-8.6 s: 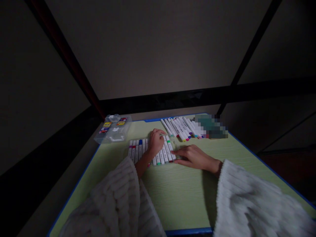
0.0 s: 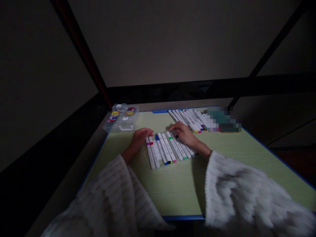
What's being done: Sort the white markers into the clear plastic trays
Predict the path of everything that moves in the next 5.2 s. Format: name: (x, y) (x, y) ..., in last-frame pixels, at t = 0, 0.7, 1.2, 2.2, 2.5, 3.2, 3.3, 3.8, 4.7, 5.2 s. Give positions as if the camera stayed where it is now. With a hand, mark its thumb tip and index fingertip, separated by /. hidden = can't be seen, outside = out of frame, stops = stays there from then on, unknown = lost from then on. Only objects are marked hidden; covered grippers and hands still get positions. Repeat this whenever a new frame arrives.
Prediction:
white marker with green band: (175, 146) (175, 146) (175, 146) (177, 145) (177, 144) (166, 144) (165, 145) (162, 147) (159, 151) (159, 151)
left hand: (151, 131)/(153, 133) (152, 131)/(154, 134) (152, 132)/(154, 134) (152, 132)/(154, 135) (152, 132)/(154, 135) (152, 132)/(154, 135) (152, 132)/(154, 135) (152, 132)/(154, 135) (156, 136)/(154, 133) (156, 136)/(155, 134)
right hand: (176, 129)/(169, 131) (172, 131)/(169, 134) (171, 132)/(169, 134) (169, 132)/(169, 132) (170, 132)/(170, 129) (165, 129)/(167, 126) (164, 130)/(166, 127) (162, 133)/(159, 130) (161, 138)/(153, 133) (165, 136)/(156, 133)

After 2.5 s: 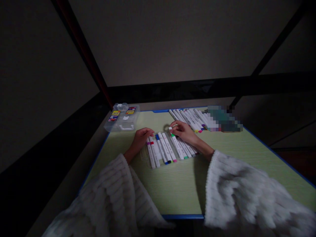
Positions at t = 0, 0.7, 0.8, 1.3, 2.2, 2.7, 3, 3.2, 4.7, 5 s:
white marker with green band: (176, 143) (165, 143) (164, 144) (161, 145) (159, 150) stops
left hand: (152, 131)/(153, 134) (152, 131)/(154, 134) (152, 131)/(154, 134) (152, 131)/(154, 134) (156, 135)/(154, 132) (156, 135)/(155, 133) (154, 135)/(155, 134) stops
right hand: (169, 131)/(170, 128) (164, 128)/(166, 125) (163, 129)/(165, 126) (161, 132)/(158, 129) (161, 137)/(153, 132) (164, 135)/(156, 132) (166, 138)/(159, 140) (164, 140)/(157, 144) (162, 146)/(157, 149) (163, 143)/(157, 145)

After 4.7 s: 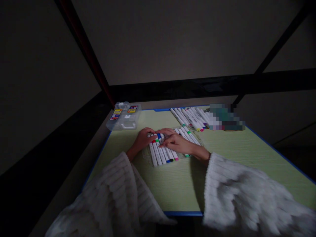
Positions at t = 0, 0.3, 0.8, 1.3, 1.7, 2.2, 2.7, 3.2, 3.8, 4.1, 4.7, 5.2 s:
white marker with blue cap: (164, 149) (164, 149) (164, 149) (164, 149) (164, 149) (164, 149) (164, 149) (164, 149) (164, 149) (165, 146) (168, 145) (169, 145)
white marker with black end: (168, 152) (168, 152) (168, 152) (168, 144) (171, 142) (177, 140) (178, 140) stops
left hand: (155, 136)/(155, 135) (155, 136)/(156, 135) (155, 136)/(156, 136) (157, 136)/(160, 133) (158, 137)/(162, 134) (158, 136)/(161, 134) (159, 137)/(161, 134) (159, 139)/(161, 134) (159, 140)/(161, 134) (159, 139)/(160, 132) (161, 139)/(162, 130) (162, 141)/(162, 135)
right hand: (164, 145)/(159, 148) (164, 142)/(158, 144) (183, 153)/(179, 153) (176, 168)/(168, 159) (176, 164)/(175, 160) (179, 159)/(180, 162) (181, 157)/(180, 159) (179, 162)/(174, 159) (179, 162)/(171, 161) (179, 162)/(171, 161) (175, 163)/(167, 157) (176, 162)/(171, 158)

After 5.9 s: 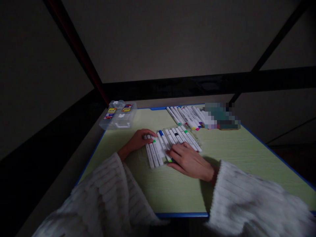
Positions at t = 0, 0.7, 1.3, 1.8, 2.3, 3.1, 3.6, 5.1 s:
white marker with green band: (192, 138) (192, 138) (192, 138) (192, 138) (192, 145) (192, 145) (192, 146) (168, 138)
right hand: (167, 165)/(168, 156) (196, 134)/(190, 132) (195, 134)/(186, 130) (194, 134)/(184, 129) (192, 134)/(184, 130) (192, 135)/(185, 129) (191, 129)/(186, 128) (176, 118)/(178, 117)

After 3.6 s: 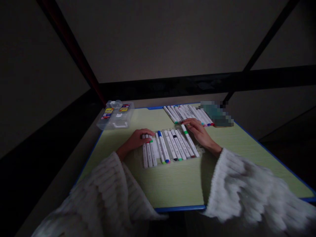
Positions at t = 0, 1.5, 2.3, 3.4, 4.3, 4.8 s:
white marker with green band: (190, 140) (166, 132) (154, 145) (154, 148) (156, 149) (156, 149)
right hand: (188, 126)/(183, 125) (173, 114)/(175, 114) (156, 128)/(154, 128) (158, 130)/(151, 130) (163, 169)/(158, 159) (163, 168)/(158, 160)

